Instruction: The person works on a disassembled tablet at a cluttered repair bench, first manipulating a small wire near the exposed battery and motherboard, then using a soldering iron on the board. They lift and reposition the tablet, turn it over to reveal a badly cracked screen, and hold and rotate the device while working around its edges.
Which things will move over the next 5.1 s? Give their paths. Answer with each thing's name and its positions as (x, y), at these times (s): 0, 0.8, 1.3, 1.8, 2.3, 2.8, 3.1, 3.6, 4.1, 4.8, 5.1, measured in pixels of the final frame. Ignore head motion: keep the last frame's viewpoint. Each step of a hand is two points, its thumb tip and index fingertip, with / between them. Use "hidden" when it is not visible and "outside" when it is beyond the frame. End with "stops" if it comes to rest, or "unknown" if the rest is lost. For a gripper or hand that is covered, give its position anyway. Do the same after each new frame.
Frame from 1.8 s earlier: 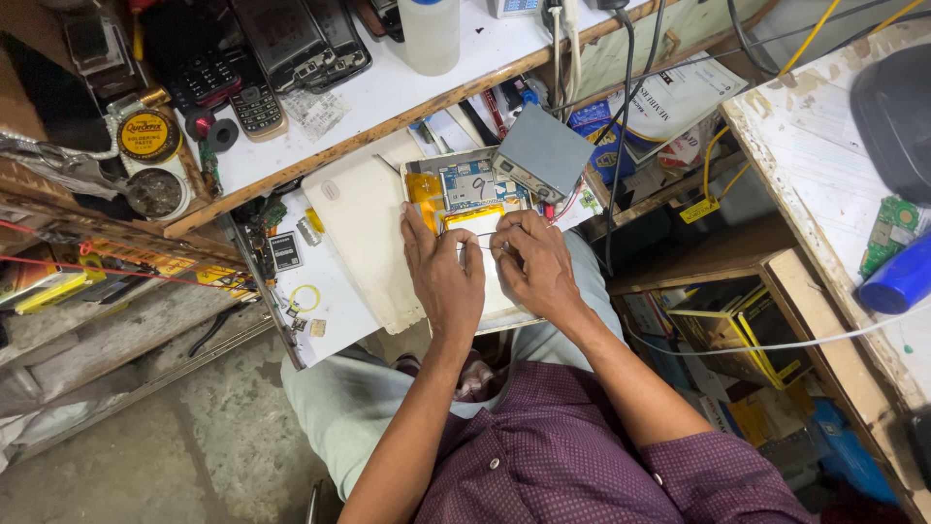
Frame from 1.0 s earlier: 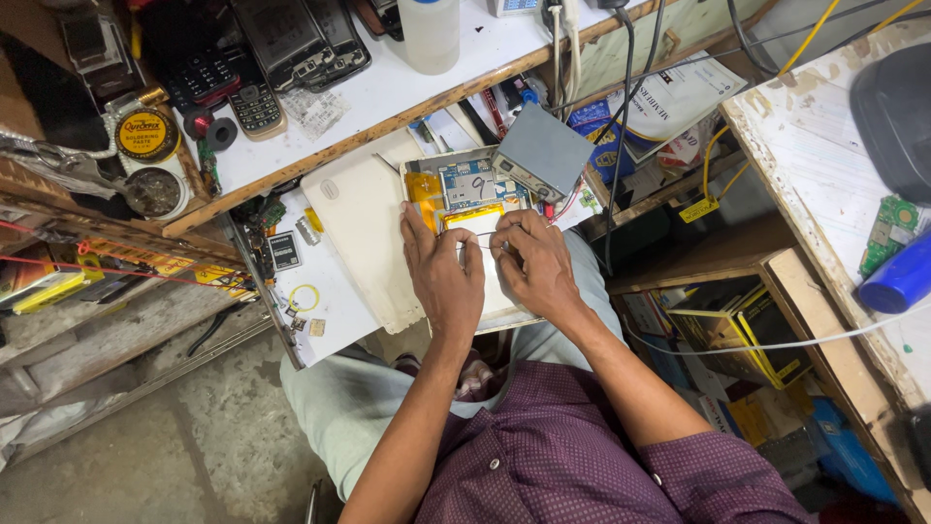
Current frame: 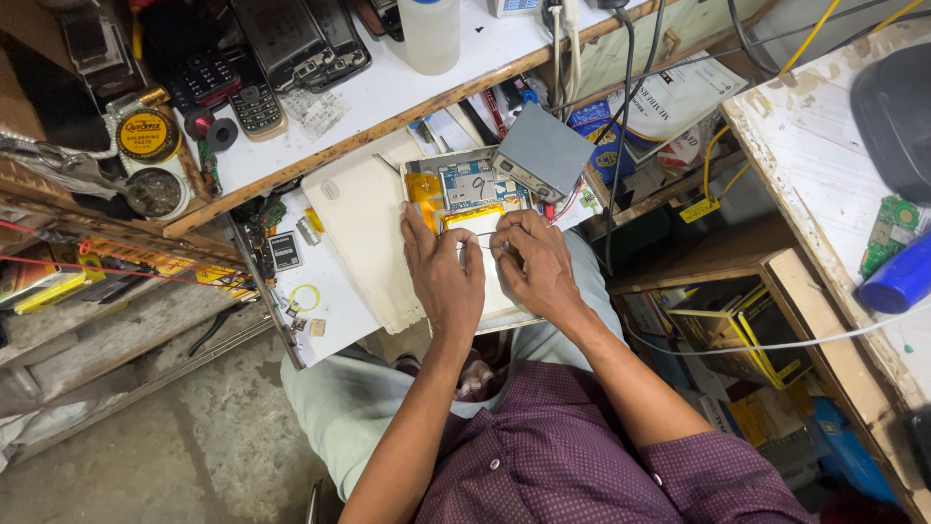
left hand: (472, 241)/(465, 235) (472, 240)/(466, 235) (473, 240)/(467, 236) (473, 241)/(465, 235) (472, 240)/(465, 235) (472, 240)/(465, 234) (472, 241)/(466, 236) (472, 241)/(464, 236) (471, 239)/(463, 237) (392, 207)/(378, 190) (401, 148)/(390, 169)
right hand: (500, 255)/(499, 248) (499, 255)/(499, 248) (501, 256)/(499, 248) (501, 257)/(499, 249) (499, 256)/(499, 249) (499, 256)/(499, 249) (498, 256)/(499, 247) (500, 257)/(499, 248) (502, 251)/(506, 222) (535, 293)/(531, 268) (541, 291)/(533, 265)

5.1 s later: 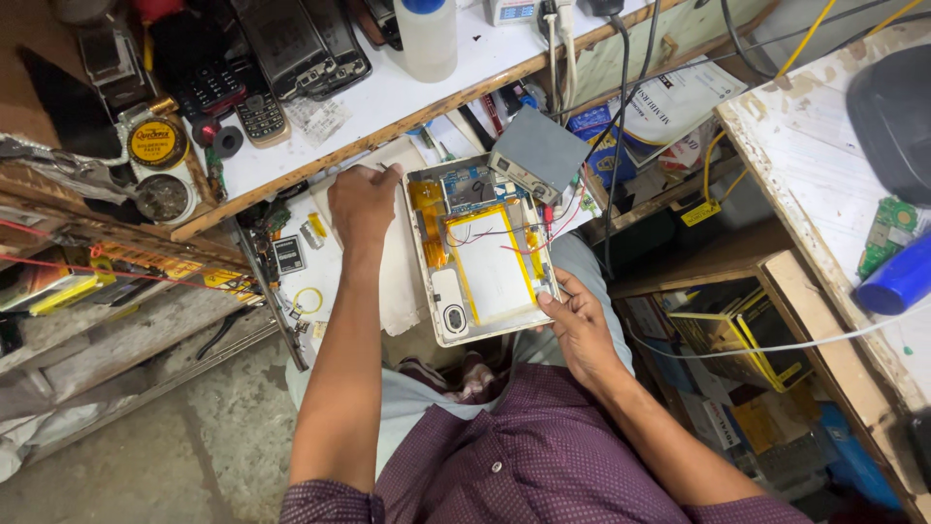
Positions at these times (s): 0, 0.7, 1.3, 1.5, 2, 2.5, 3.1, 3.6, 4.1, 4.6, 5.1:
grey power supply box with leads: (538, 154) (538, 154) (538, 154) (538, 154) (538, 154) (540, 144) (563, 157) outside outside outside outside
metal tweezers: (388, 170) (305, 236) (325, 281) stops
left hand: (404, 153)/(392, 174) (314, 224)/(303, 223) (434, 323)/(396, 312) (433, 312)/(421, 302) (441, 301)/(441, 290) (444, 298)/(445, 287) (445, 301)/(444, 289) (445, 299)/(445, 289) (447, 300)/(448, 292) stops
right hand: (543, 294)/(535, 269) (546, 294)/(538, 266) (541, 298)/(531, 272) (541, 296)/(533, 270) (546, 212)/(558, 184) (509, 149)/(524, 106) (546, 184)/(557, 116) outside outside outside unknown

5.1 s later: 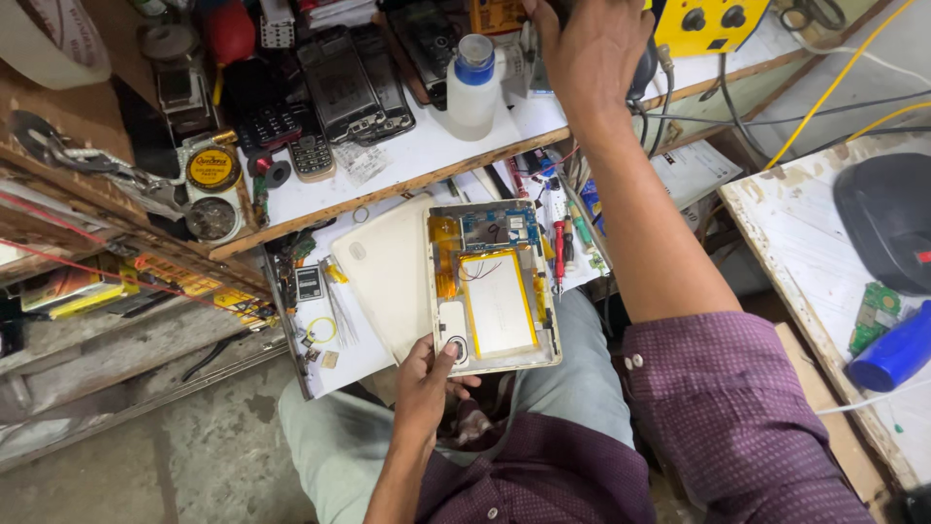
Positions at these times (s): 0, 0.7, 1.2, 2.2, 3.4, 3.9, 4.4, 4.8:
opened tablet with exposed battery: (493, 287) (465, 289) (437, 308) (441, 311) stops
white and blue toothbrush: hidden hidden (471, 225) (472, 206) hidden (628, 75) (592, 127) (589, 260)
left hand: (452, 343)/(456, 336) (428, 354)/(433, 344) (415, 386)/(418, 374) (430, 394)/(398, 370) (435, 388)/(407, 366) (439, 388)/(427, 376) (434, 381)/(418, 377) (423, 382)/(407, 375)

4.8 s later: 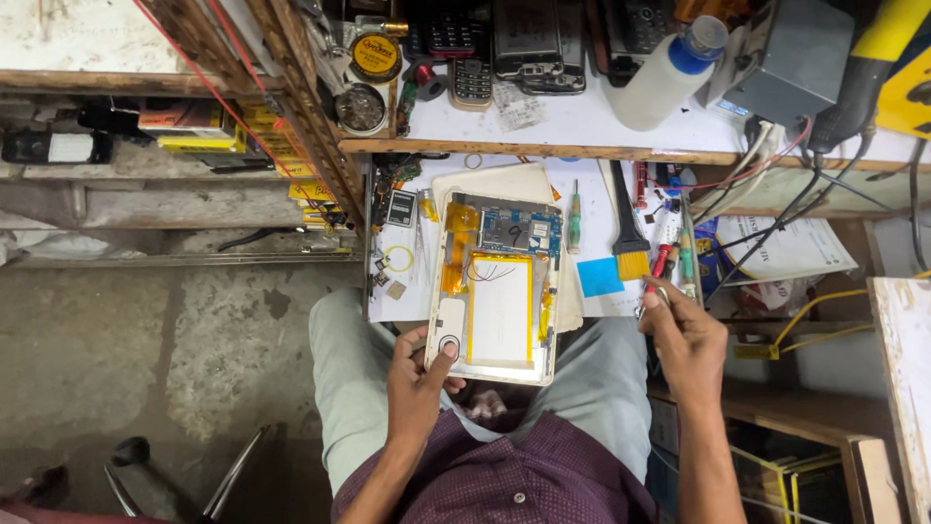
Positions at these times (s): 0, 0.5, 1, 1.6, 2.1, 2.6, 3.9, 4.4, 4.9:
opened tablet with exposed battery: (496, 288) (501, 288) (507, 290) (512, 293) (517, 291) (507, 291) stops
white and blue toothbrush: (662, 297) (615, 291) (580, 244) (585, 240) (606, 244) (571, 235) (575, 230) (602, 232) (590, 241)
left hand: (451, 346)/(435, 332) (454, 347)/(441, 331) (463, 350)/(454, 337) (468, 354)/(460, 338) (470, 352)/(461, 335) (460, 352)/(454, 330) stops
right hand: (647, 300)/(649, 278) (593, 295)/(596, 257) (550, 245)/(543, 222) (542, 254)/(524, 240) (549, 260)/(528, 247) (536, 264)/(518, 246) (534, 258)/(510, 243) (544, 251)/(524, 235) (537, 262)/(513, 248)

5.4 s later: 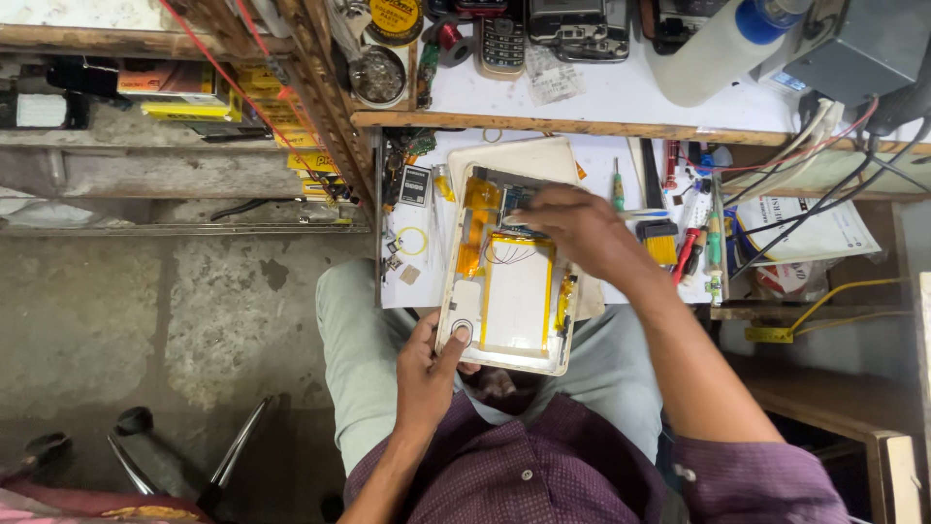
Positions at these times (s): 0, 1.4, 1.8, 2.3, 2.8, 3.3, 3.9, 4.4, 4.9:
opened tablet with exposed battery: (512, 268) (529, 277) (521, 274) (526, 276) (532, 278) (517, 275) (493, 271) (489, 274) (460, 270)
white and blue toothbrush: (588, 217) (680, 305) (683, 302) (681, 292) (679, 283) (732, 281) (656, 268) (597, 310) (700, 271)
left hand: (463, 329)/(460, 311) (461, 350)/(465, 330) (460, 350)/(460, 334) (463, 354)/(463, 338) (467, 352)/(468, 337) (457, 351)/(456, 335) (441, 349)/(442, 332) (441, 349)/(441, 334) (418, 349)/(418, 340)
right hand: (551, 238)/(524, 218) (624, 289)/(631, 269) (599, 285)/(601, 265) (611, 285)/(601, 262) (604, 278)/(592, 258) (664, 266)/(656, 245) (631, 262)/(639, 240) (560, 298)/(558, 277) (678, 272)/(695, 250)

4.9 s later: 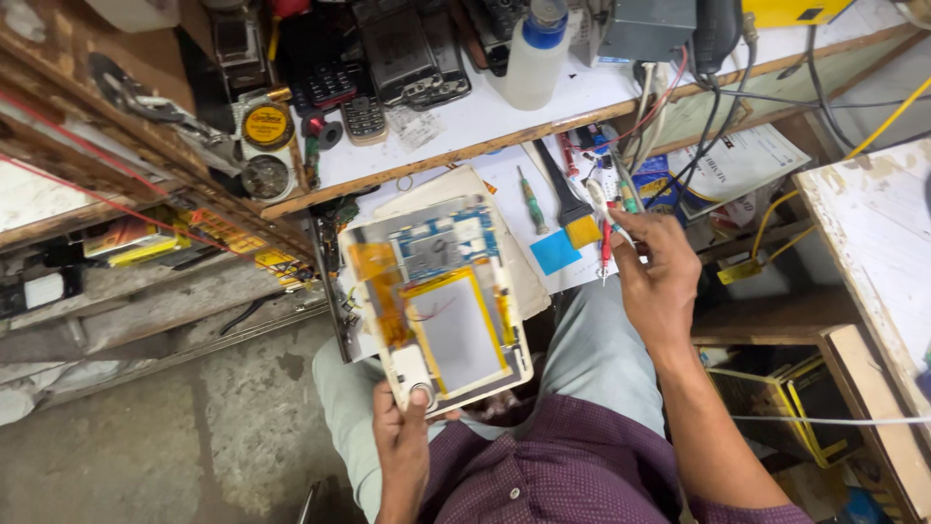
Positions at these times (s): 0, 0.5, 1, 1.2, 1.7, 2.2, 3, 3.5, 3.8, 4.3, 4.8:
opened tablet with exposed battery: (435, 304) (426, 330) (481, 312) (481, 303) (485, 300) stops
white and blue toothbrush: (620, 233) (562, 220) (548, 211) stops
small white wiping cloth: hidden hidden hidden hidden hidden (447, 232) (455, 246) (462, 245) (460, 259) (468, 243) (468, 244)
left hand: (417, 388)/(417, 381) (405, 411)/(406, 399) (452, 380)/(455, 369) (457, 369)/(459, 360) (468, 365)/(468, 355) stops
right hand: (613, 240)/(616, 216) (556, 231)/(546, 215) (521, 228)/(514, 209) (436, 253)/(420, 224) (363, 158)/(354, 146) (455, 221)/(460, 210) (485, 263)/(464, 259) (502, 263)/(471, 264) (496, 265)/(465, 266) (504, 261)/(473, 261) (504, 262)/(477, 260)

